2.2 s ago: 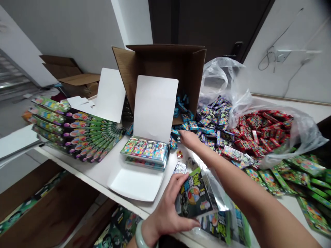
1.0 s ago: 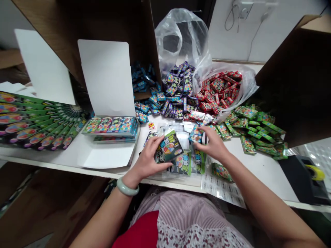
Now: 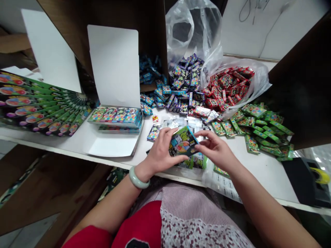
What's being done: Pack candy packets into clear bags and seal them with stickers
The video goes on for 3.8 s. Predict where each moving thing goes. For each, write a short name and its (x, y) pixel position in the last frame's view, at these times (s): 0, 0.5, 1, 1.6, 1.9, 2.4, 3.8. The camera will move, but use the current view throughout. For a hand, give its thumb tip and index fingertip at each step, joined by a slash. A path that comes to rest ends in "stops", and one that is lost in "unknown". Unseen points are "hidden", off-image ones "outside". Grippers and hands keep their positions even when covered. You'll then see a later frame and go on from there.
clear bag with black and green printed sleeve: (182, 143) (186, 159) (184, 162) (182, 164) (183, 163) (185, 160) (182, 162)
left hand: (185, 154)/(179, 130) (182, 155)/(181, 139) (181, 144)/(181, 141) (178, 148)/(180, 149) (177, 148)/(179, 146) (178, 143)/(177, 142) (184, 146)/(181, 145)
right hand: (196, 146)/(196, 135) (198, 152)/(199, 145) (197, 148)/(197, 146) (192, 152)/(193, 152) (193, 151)/(190, 150) (240, 149)/(237, 147) (183, 141)/(187, 144)

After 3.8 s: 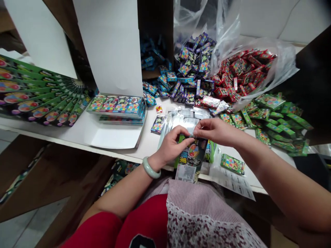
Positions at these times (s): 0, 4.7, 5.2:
clear bag with black and green printed sleeve: (190, 156) (114, 104) (114, 104)

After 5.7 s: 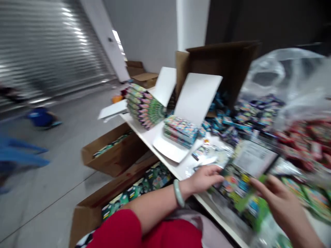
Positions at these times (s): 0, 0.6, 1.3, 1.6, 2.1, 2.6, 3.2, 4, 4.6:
clear bag with black and green printed sleeve: (248, 183) (245, 203) (245, 215) (243, 213) (241, 211) (244, 214) (251, 212) (256, 218) (247, 213)
left hand: (231, 180)/(229, 178) (239, 179)/(239, 160) (244, 178)/(246, 172) (245, 181)/(243, 178) (244, 177)/(239, 178) (243, 187)/(242, 184) (247, 179)/(247, 179) (256, 186)/(255, 185) (259, 190)/(254, 186)

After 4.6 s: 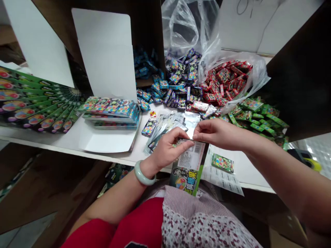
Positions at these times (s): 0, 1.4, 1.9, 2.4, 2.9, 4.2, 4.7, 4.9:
clear bag with black and green printed sleeve: (188, 167) (181, 140) (181, 140) (188, 135) (185, 138) (188, 142) stops
green candy packet: hidden (235, 126) (230, 132) (231, 130) (217, 146) (214, 140) (218, 144) (217, 142)
left hand: (192, 143)/(189, 142) (168, 137)/(165, 127) (178, 148)/(186, 129) (184, 149)/(188, 122) (181, 153)/(186, 126) (184, 157)/(190, 128) (185, 160)/(193, 132) (185, 160)/(193, 131)
right hand: (191, 139)/(197, 142) (234, 134)/(230, 128) (229, 140)/(226, 126) (227, 143)/(225, 123) (220, 158)/(204, 138) (213, 153)/(207, 135) (218, 156)/(209, 138) (217, 154)/(208, 136)

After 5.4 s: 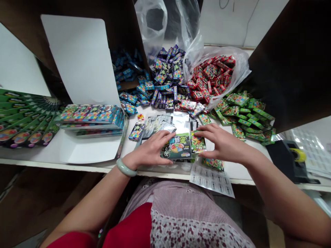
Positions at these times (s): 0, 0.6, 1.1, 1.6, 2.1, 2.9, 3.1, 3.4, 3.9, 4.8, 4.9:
clear bag with black and green printed sleeve: (176, 147) (177, 148) (174, 142) (160, 141) (161, 143) (167, 148) (169, 144) (166, 141) (161, 139) (168, 141) (165, 143)
red candy packet: (188, 105) (188, 105) (188, 105) (186, 103) (186, 131) (187, 148) (185, 140) hidden hidden hidden hidden
purple candy packet: (198, 110) (198, 110) (198, 110) (198, 110) (198, 110) (198, 110) (198, 110) (198, 110) (196, 102) (181, 133) hidden
left hand: (172, 165)/(178, 134) (174, 164)/(178, 133) (171, 158)/(171, 128) (159, 156)/(156, 128) (161, 157)/(158, 129) (165, 163)/(167, 133) (165, 161)/(168, 133) (163, 155)/(163, 129) (159, 152)/(157, 127) (167, 156)/(164, 129) (166, 159)/(162, 130)
right hand: (198, 154)/(193, 137) (197, 160)/(191, 141) (190, 139)/(185, 131) (186, 105)/(186, 102) (188, 140)/(185, 120) (194, 153)/(178, 139) (189, 151)/(178, 132) (183, 142)/(178, 131) (194, 107)/(193, 106) (182, 134)/(181, 128) (179, 138)/(177, 138)

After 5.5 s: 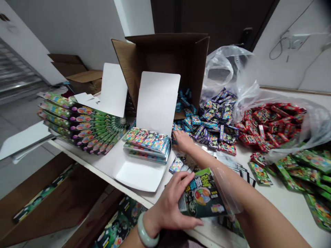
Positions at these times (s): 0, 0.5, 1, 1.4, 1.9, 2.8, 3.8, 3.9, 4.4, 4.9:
clear bag with black and green printed sleeve: (203, 194) (199, 187) (203, 184) (206, 186) (218, 198) (225, 193) (240, 239) (240, 241) (241, 240) (237, 236)
blue candy packet: (175, 138) (220, 151) (240, 183) (236, 188) (253, 208) (239, 187) hidden hidden hidden hidden
left hand: (204, 233)/(195, 175) (198, 208)/(193, 170) (200, 201)/(198, 169) (203, 205)/(203, 173) (211, 217)/(218, 182) (224, 214)/(220, 175) (227, 198)/(225, 195) (227, 197)/(226, 187) (234, 200)/(229, 200) (226, 206)/(224, 200)
right hand: (175, 144)/(171, 134) (224, 155)/(222, 152) (242, 181)/(235, 172) (233, 193)/(234, 173) (275, 230)/(244, 197) (253, 214)/(249, 191) (260, 214)/(252, 205) (260, 214)/(253, 199) (248, 208)/(250, 211) (253, 221)/(246, 213)

